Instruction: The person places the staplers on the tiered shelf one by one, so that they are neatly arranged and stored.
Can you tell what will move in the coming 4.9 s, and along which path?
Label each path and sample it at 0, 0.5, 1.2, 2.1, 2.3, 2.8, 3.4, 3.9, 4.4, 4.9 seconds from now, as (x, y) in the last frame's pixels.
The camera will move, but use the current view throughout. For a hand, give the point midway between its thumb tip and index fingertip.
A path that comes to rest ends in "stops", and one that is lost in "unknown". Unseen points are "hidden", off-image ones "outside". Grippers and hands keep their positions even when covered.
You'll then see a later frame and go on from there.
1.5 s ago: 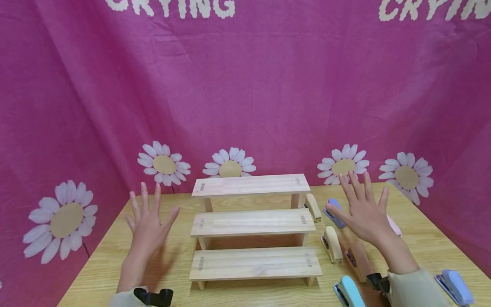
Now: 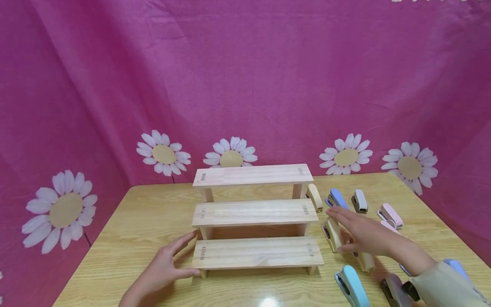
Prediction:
cream stapler: (332, 235) (332, 235) (334, 236) (339, 211) (339, 203) (326, 184) (292, 169) (267, 164) (243, 166) (226, 165)
right hand: (329, 226) (329, 228) (331, 229) (340, 207) (338, 199) (328, 181) (294, 166) (271, 162) (247, 163) (230, 162)

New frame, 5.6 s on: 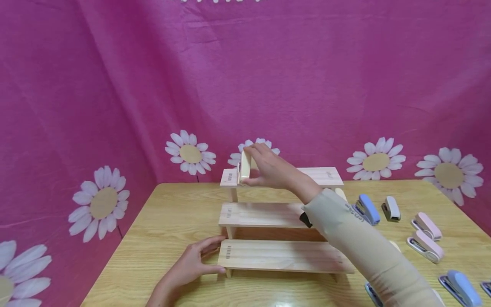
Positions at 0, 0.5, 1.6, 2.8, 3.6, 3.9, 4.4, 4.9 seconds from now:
right hand: (247, 165) (243, 166) (280, 163) (365, 201) (389, 246) (389, 253) stops

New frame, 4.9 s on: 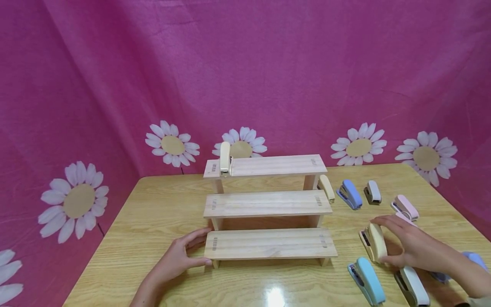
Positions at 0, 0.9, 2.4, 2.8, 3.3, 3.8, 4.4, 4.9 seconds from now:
cream stapler: (375, 242) (366, 202) (315, 159) (296, 156) (272, 156) (259, 156) (254, 157) (253, 157)
right hand: (370, 236) (366, 199) (318, 158) (298, 155) (276, 154) (261, 155) (255, 157) (254, 156)

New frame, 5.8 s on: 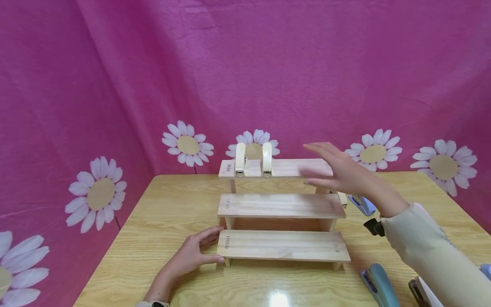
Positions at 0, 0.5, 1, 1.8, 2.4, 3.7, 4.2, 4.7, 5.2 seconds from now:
turquoise stapler: (380, 286) (380, 286) (380, 286) (380, 286) (380, 288) (365, 221) (340, 187) (315, 166) (299, 160)
right hand: (305, 163) (337, 193) (365, 233) (376, 276) (373, 279) (368, 218) (342, 184) (318, 163) (302, 158)

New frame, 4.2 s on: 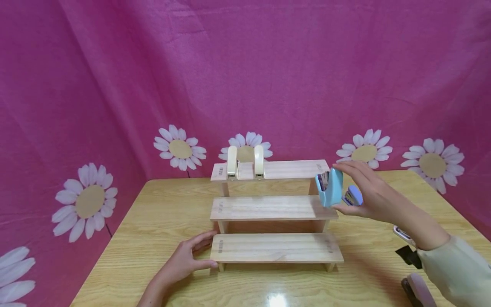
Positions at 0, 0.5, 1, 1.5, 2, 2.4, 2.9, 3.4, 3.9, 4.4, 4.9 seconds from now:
turquoise stapler: (331, 188) (307, 167) (291, 161) (287, 161) stops
right hand: (333, 185) (309, 165) (294, 160) (287, 158) (286, 158) (292, 156) (318, 156) (335, 168) (333, 186) (329, 191) (331, 192)

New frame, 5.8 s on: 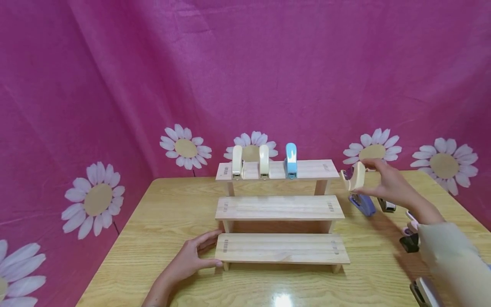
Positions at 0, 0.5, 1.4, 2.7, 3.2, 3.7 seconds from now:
cream stapler: (354, 177) (355, 160) (323, 159) (316, 159) stops
right hand: (355, 177) (357, 162) (325, 159) (329, 156) (352, 174) (359, 191)

